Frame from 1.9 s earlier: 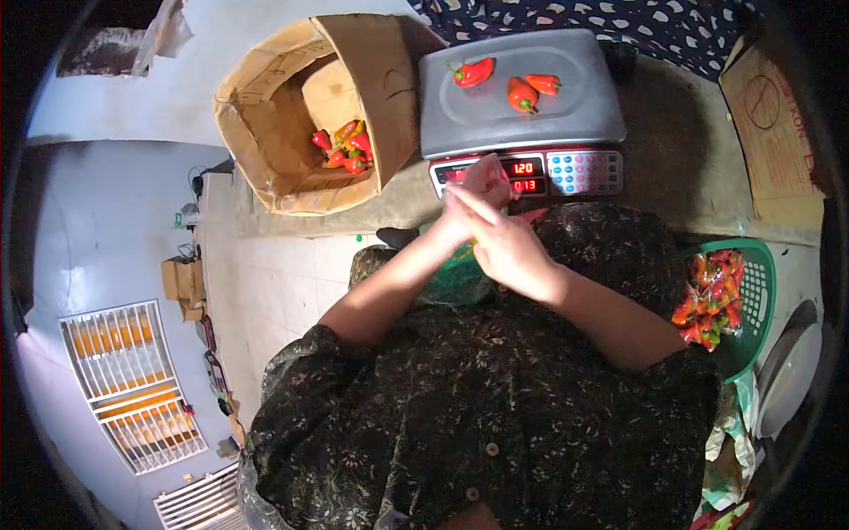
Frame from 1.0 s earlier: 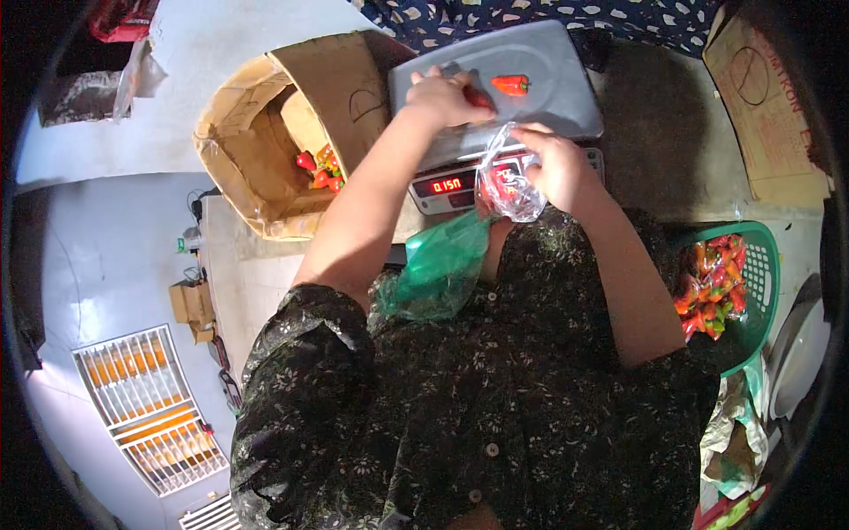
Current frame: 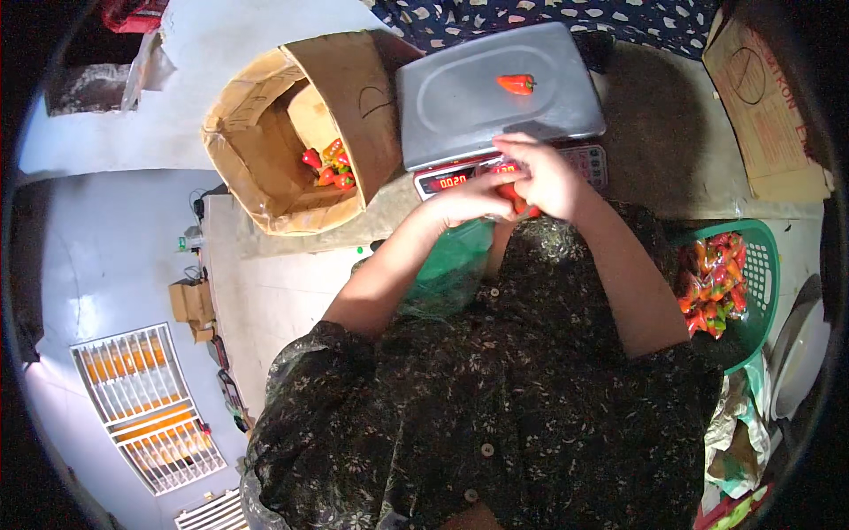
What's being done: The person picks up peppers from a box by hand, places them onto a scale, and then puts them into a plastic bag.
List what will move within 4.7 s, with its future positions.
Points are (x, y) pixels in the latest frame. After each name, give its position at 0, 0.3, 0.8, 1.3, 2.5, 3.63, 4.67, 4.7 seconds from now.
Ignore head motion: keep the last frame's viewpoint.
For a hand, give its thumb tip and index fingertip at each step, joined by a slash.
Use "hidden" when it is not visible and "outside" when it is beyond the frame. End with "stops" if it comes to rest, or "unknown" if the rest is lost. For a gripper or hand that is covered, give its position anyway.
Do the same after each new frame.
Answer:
clear plastic bag: (511, 189) (501, 190) (509, 173) (514, 164) (463, 220) (446, 222) (430, 191) (432, 186)
small orange-red pepper: (516, 83) (516, 83) (516, 83) (487, 98) hidden hidden hidden hidden
left hand: (511, 217)/(529, 190) (501, 208)/(513, 170) (476, 92)/(474, 80) (494, 94)/(493, 85) (487, 228)/(491, 202) (474, 232)/(478, 212) (466, 192)/(474, 176) (466, 191)/(475, 175)
right hand: (520, 180)/(494, 141) (515, 181)/(512, 174) (553, 161)/(526, 131) (544, 153)/(523, 115) (442, 272)/(417, 246) (440, 280)/(416, 258) (401, 166)/(361, 141) (398, 150)/(362, 126)

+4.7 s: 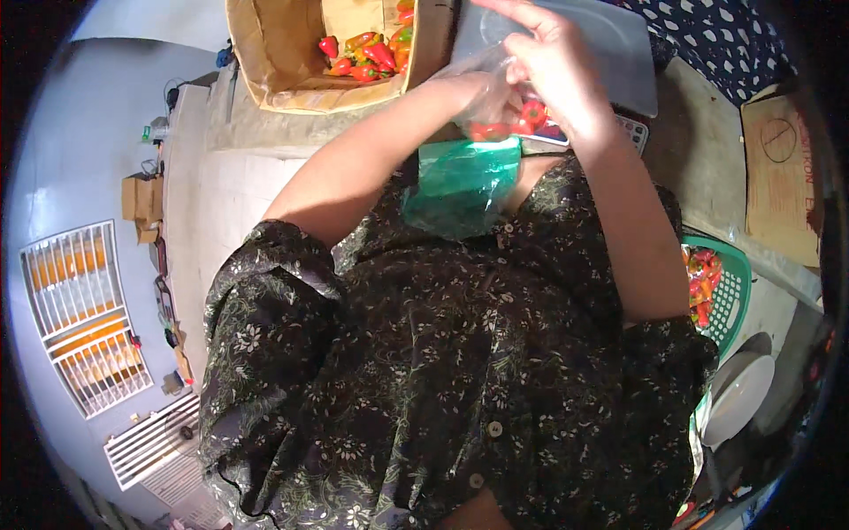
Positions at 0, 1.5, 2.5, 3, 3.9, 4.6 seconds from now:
clear plastic bag: (494, 99) (515, 145) (529, 190) (535, 165) (558, 177) (555, 200)
left hand: (508, 122)/(519, 111) (530, 140)/(546, 134) (512, 134)/(532, 131) (479, 143)/(498, 130) (499, 236)/(523, 187) (516, 203)/(515, 134)
right hand: (509, 39)/outside (529, 136)/(504, 79) (488, 193)/(482, 203) (538, 131)/(536, 116) (553, 134)/(560, 110) (537, 145)/(531, 176)

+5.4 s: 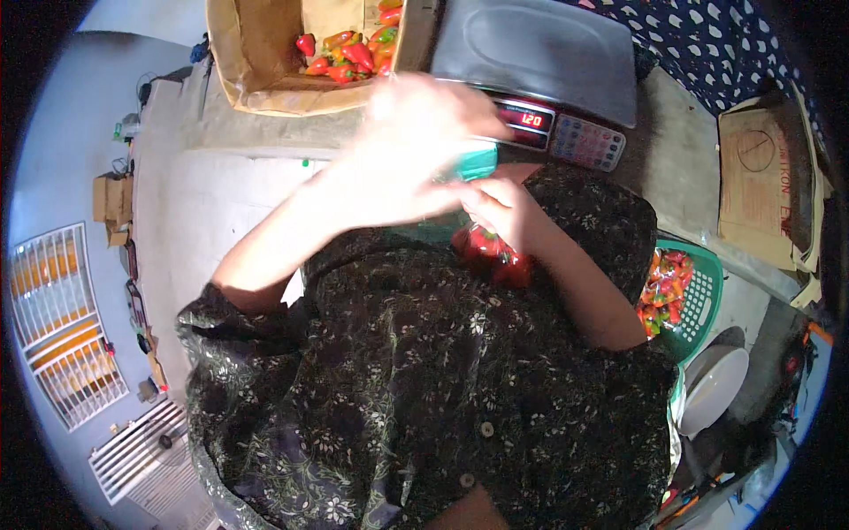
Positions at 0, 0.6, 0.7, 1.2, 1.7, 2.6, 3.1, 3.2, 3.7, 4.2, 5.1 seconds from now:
clear plastic bag: (491, 245) (495, 245) (498, 242) (405, 181) (425, 126) (477, 242) (459, 176) (458, 175) (377, 79) (477, 176) (472, 175)
left hand: (479, 182)/(493, 128) (436, 189)/(425, 177) (444, 210)/(435, 200) (471, 207)/(473, 186) (456, 177)/(470, 190) (462, 184)/(473, 167) (451, 151)/(442, 150) (445, 140)/(443, 157) (469, 165)/(474, 153) (445, 153)/(448, 140) (461, 131)/(462, 124)
right hand: (461, 185)/(470, 212) (457, 229)/(456, 245) (467, 194)/(452, 203) (474, 157)/(457, 170) (459, 137)/(443, 144) (486, 161)/(463, 157) (465, 165)/(461, 155) (465, 160)/(460, 153) (486, 92)/(451, 95) (475, 147)/(464, 133) (475, 156)/(473, 156)

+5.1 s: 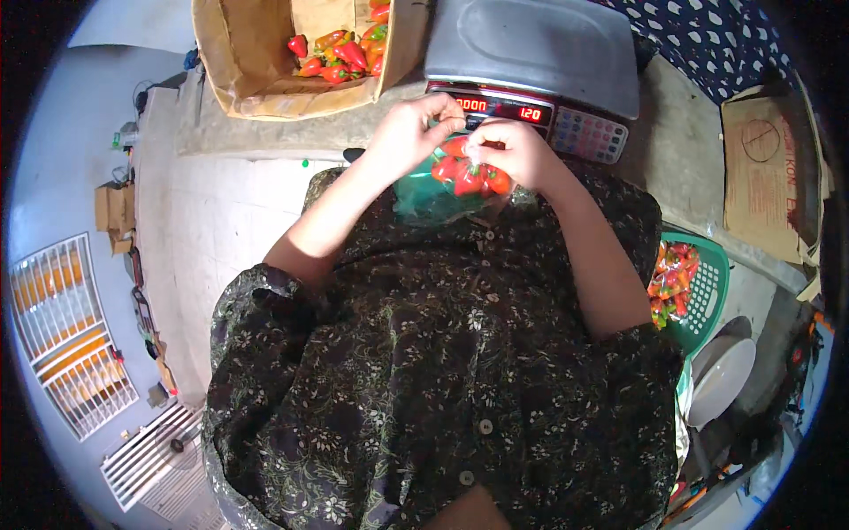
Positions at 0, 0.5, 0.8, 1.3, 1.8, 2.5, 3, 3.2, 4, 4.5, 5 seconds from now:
clear plastic bag: (471, 172) (471, 169) (466, 171) (466, 169) (473, 167) (469, 167) (472, 172) (468, 168) (482, 180) (474, 175) (478, 189)
left hand: (458, 128)/(459, 121) (462, 136)/(464, 127) (476, 126)/(481, 115) (486, 137)/(488, 134) (480, 125)/(487, 124) (475, 115)/(483, 116) (476, 122)/(473, 122) (473, 125)/(474, 126) (471, 150)/(479, 133) (482, 153)/(486, 146) (469, 138)/(474, 149)
right hand: (474, 153)/(472, 153) (474, 141)/(473, 143) (485, 139)/(483, 139) (493, 136)/(492, 132) (491, 127)/(493, 123) (478, 137)/(483, 131) (476, 140)/(478, 134) (482, 134)/(483, 130) (473, 134)/(472, 135) (481, 137)/(480, 144) (460, 166)/(462, 159)

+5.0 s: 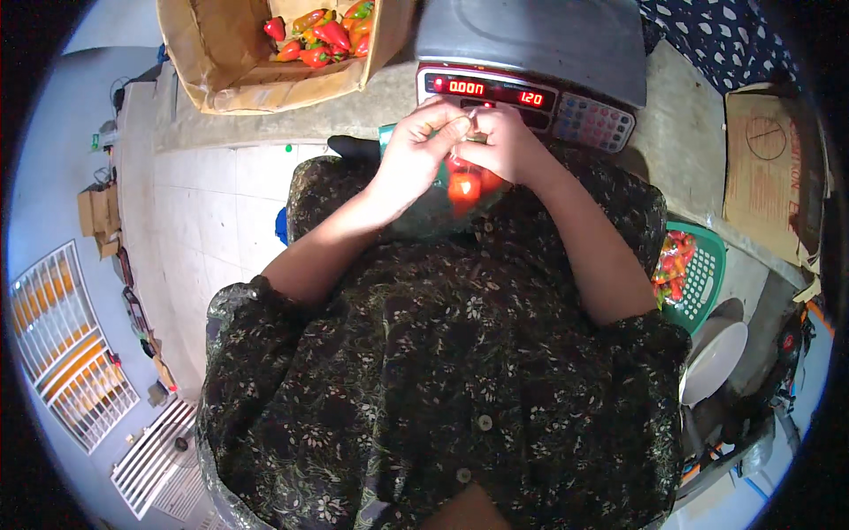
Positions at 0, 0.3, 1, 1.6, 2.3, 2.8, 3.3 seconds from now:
clear plastic bag: (472, 176) (467, 174) (680, 277) (674, 255) hidden hidden hidden
left hand: (464, 124)/(469, 136) (462, 132)/(464, 147) (435, 177)/(445, 167) (418, 145)/(433, 132) (443, 176)/(446, 140) (387, 26)/outside (402, 6)/outside
right hand: (453, 153)/(455, 145) (464, 152)/(463, 147) (702, 275)/(701, 286) (710, 247)/(708, 241) (475, 186)/(470, 155) (477, 184)/(471, 164) (470, 192)/(467, 171)

